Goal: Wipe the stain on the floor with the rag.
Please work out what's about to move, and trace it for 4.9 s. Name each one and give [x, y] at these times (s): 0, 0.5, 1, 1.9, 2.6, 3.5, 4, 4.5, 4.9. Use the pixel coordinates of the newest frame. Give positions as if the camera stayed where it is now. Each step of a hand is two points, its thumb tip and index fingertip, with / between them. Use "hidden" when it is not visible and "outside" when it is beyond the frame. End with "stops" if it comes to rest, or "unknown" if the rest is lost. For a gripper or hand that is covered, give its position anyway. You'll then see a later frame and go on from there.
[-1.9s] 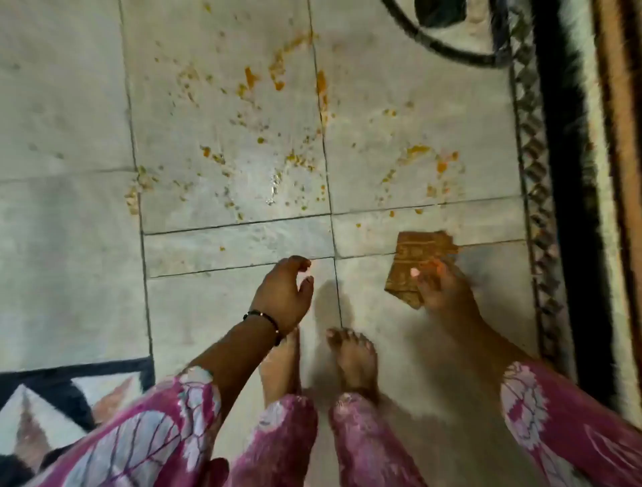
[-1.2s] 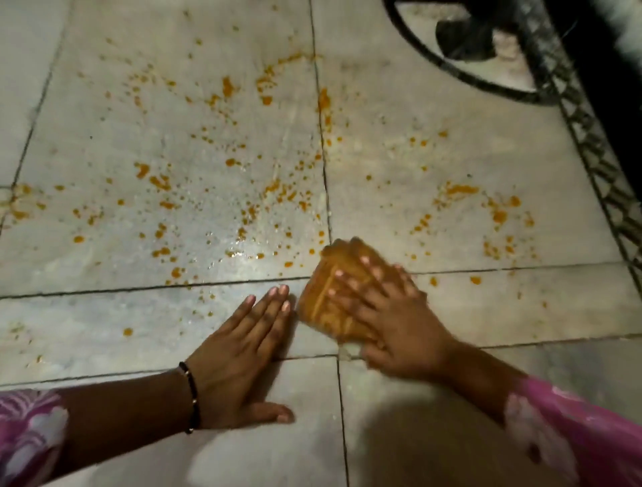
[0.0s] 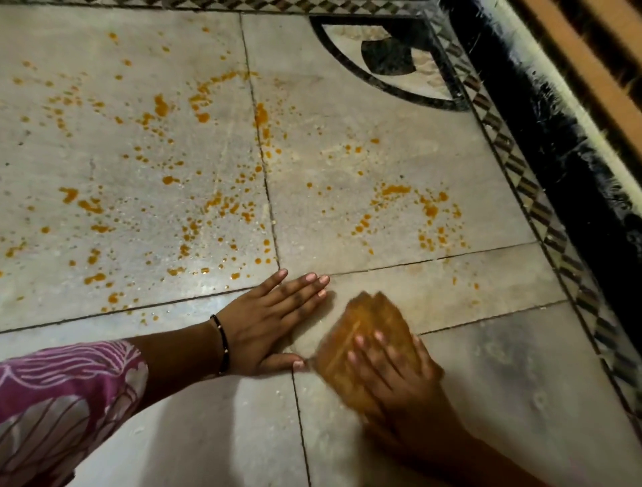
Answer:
mustard-brown folded rag: [371, 353] [400, 301] [448, 282] [482, 332] [493, 308] [446, 303] [422, 229] [420, 202] [453, 221]
left hand: [310, 359]/[324, 285] [330, 373]/[339, 302] [330, 373]/[339, 305] [331, 374]/[339, 305] [330, 374]/[338, 305] [334, 375]/[340, 304] stops
right hand: [360, 409]/[353, 351] [372, 341]/[379, 285] [412, 291]/[433, 250] [454, 337]/[468, 292] [463, 301]/[482, 262] [412, 321]/[415, 274] [390, 230]/[400, 196] [391, 195]/[402, 168] [428, 210]/[436, 185]

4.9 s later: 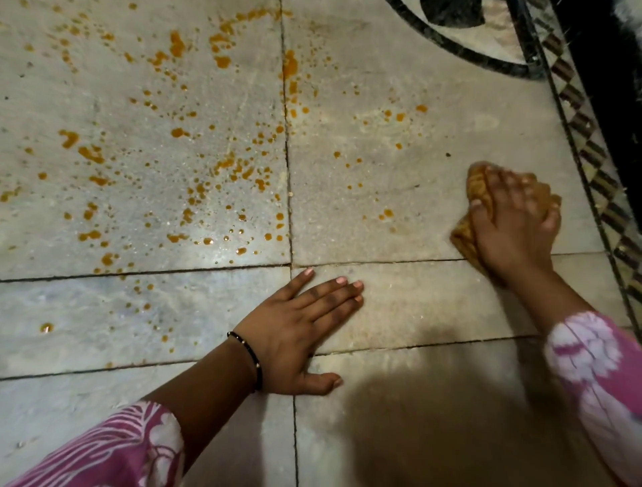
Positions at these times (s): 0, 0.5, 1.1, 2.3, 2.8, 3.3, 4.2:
mustard-brown folded rag: [505, 216] [491, 246] [471, 250] [452, 184] [491, 182] [448, 216] [356, 201]
right hand: [476, 200]/[490, 169] [456, 253]/[454, 208] [440, 253]/[433, 215] [421, 171]/[413, 148] [463, 160]/[458, 143] [418, 215]/[407, 183] [322, 227]/[311, 181]

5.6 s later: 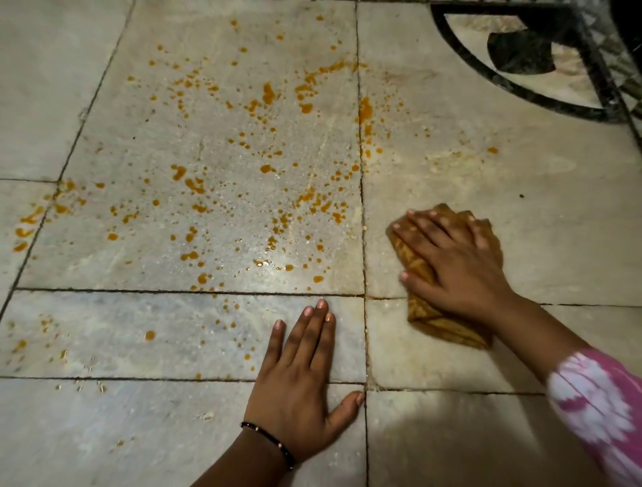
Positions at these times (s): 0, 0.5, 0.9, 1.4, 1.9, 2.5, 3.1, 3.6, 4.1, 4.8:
mustard-brown folded rag: [447, 273] [473, 265] [445, 310] [400, 314] [394, 314] [413, 319] [398, 309] [318, 403] [247, 458] [239, 371]
left hand: [358, 388]/[328, 319] [359, 390]/[329, 319] [360, 388]/[329, 317] [358, 391]/[316, 312] [358, 388]/[315, 312] [354, 386]/[316, 312] [128, 454]/[157, 365] [138, 485]/[185, 403] [149, 439]/[182, 367] [106, 391]/[120, 312]
right hand: [402, 272]/[398, 225] [433, 259]/[424, 216] [411, 333]/[376, 287] [365, 331]/[333, 292] [358, 332]/[328, 292] [379, 344]/[345, 305] [365, 325]/[339, 285] [314, 464]/[260, 435] outside/[182, 428] [199, 366]/[202, 315]

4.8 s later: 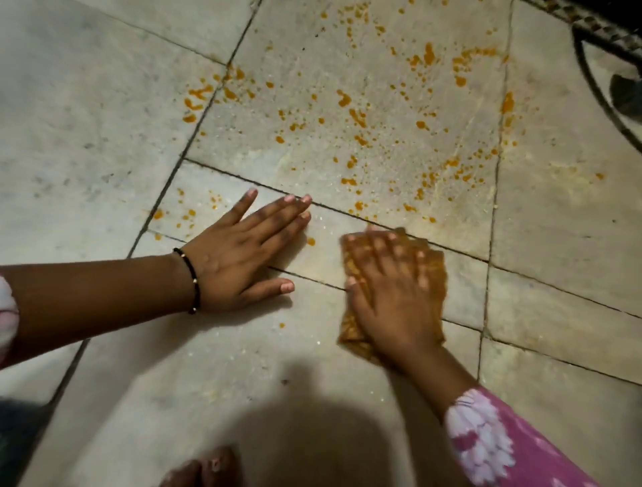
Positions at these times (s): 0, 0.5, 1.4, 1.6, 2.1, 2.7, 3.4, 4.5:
mustard-brown folded rag: [393, 293] [330, 291] [320, 386] [307, 271] [218, 336] [231, 287] [221, 261] [399, 309]
left hand: [296, 277]/[301, 212] [210, 341]/[163, 284] [211, 342]/[170, 284] [207, 341]/[170, 282] [98, 297]/[36, 249] [160, 308]/[110, 253] [156, 301]/[71, 250] [283, 278]/[285, 224]
right hand: [354, 280]/[357, 238] [289, 289]/[284, 247] [263, 406]/[246, 352] [260, 270]/[247, 231] [153, 369]/[132, 328] [165, 311]/[144, 271] [159, 284]/[134, 251] [359, 293]/[364, 253]

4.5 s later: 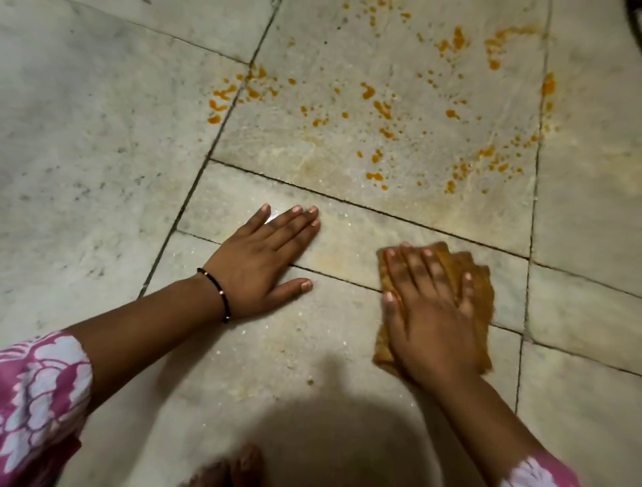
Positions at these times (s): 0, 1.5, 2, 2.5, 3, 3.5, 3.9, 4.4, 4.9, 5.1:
mustard-brown folded rag: [434, 308] [476, 250] [471, 265] [442, 294] [383, 253] [392, 212] [465, 229] [534, 277] [532, 281] [563, 259]
left hand: [311, 276]/[313, 220] [312, 277]/[313, 221] [311, 277]/[313, 221] [312, 277]/[312, 221] [313, 283]/[298, 198] [314, 287]/[304, 206] [306, 290]/[295, 220] [350, 260]/[363, 185] [456, 276]/[459, 221] [457, 251]/[442, 200]
right hand: [390, 291]/[394, 249] [441, 212]/[457, 181] [433, 230]/[445, 197] [401, 269]/[406, 225] [350, 269]/[326, 239] [340, 226]/[336, 182] [422, 226]/[412, 186] [518, 296]/[492, 267] [522, 288]/[514, 229] [557, 258]/[559, 233]

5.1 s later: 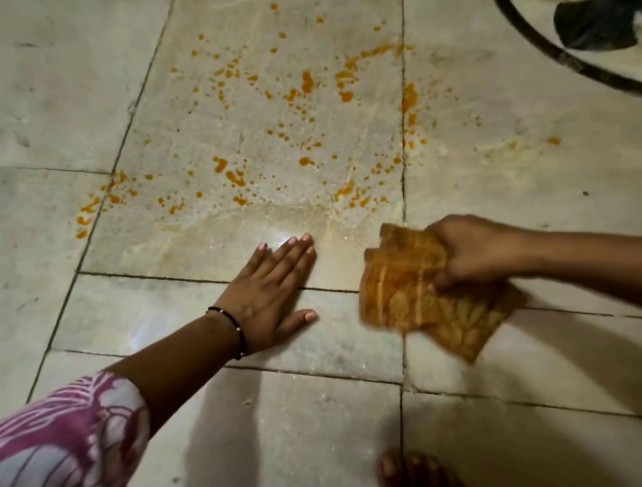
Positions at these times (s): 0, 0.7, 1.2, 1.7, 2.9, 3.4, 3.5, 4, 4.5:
mustard-brown folded rag: [433, 289] [385, 275] [425, 252] [444, 238] [530, 221] [555, 141] [535, 170] [520, 132] [553, 124]
left hand: [316, 307]/[308, 251] [305, 308]/[294, 248] [306, 308]/[288, 246] [306, 308]/[290, 246] [447, 241]/[435, 184] stops
right hand: [426, 290]/[426, 261] [382, 341]/[347, 274] [401, 292]/[384, 238] [431, 273]/[405, 230] [503, 249]/[498, 201] [514, 139]/[534, 107] [502, 188]/[504, 146] [482, 135]/[504, 100] [510, 119]/[524, 86]

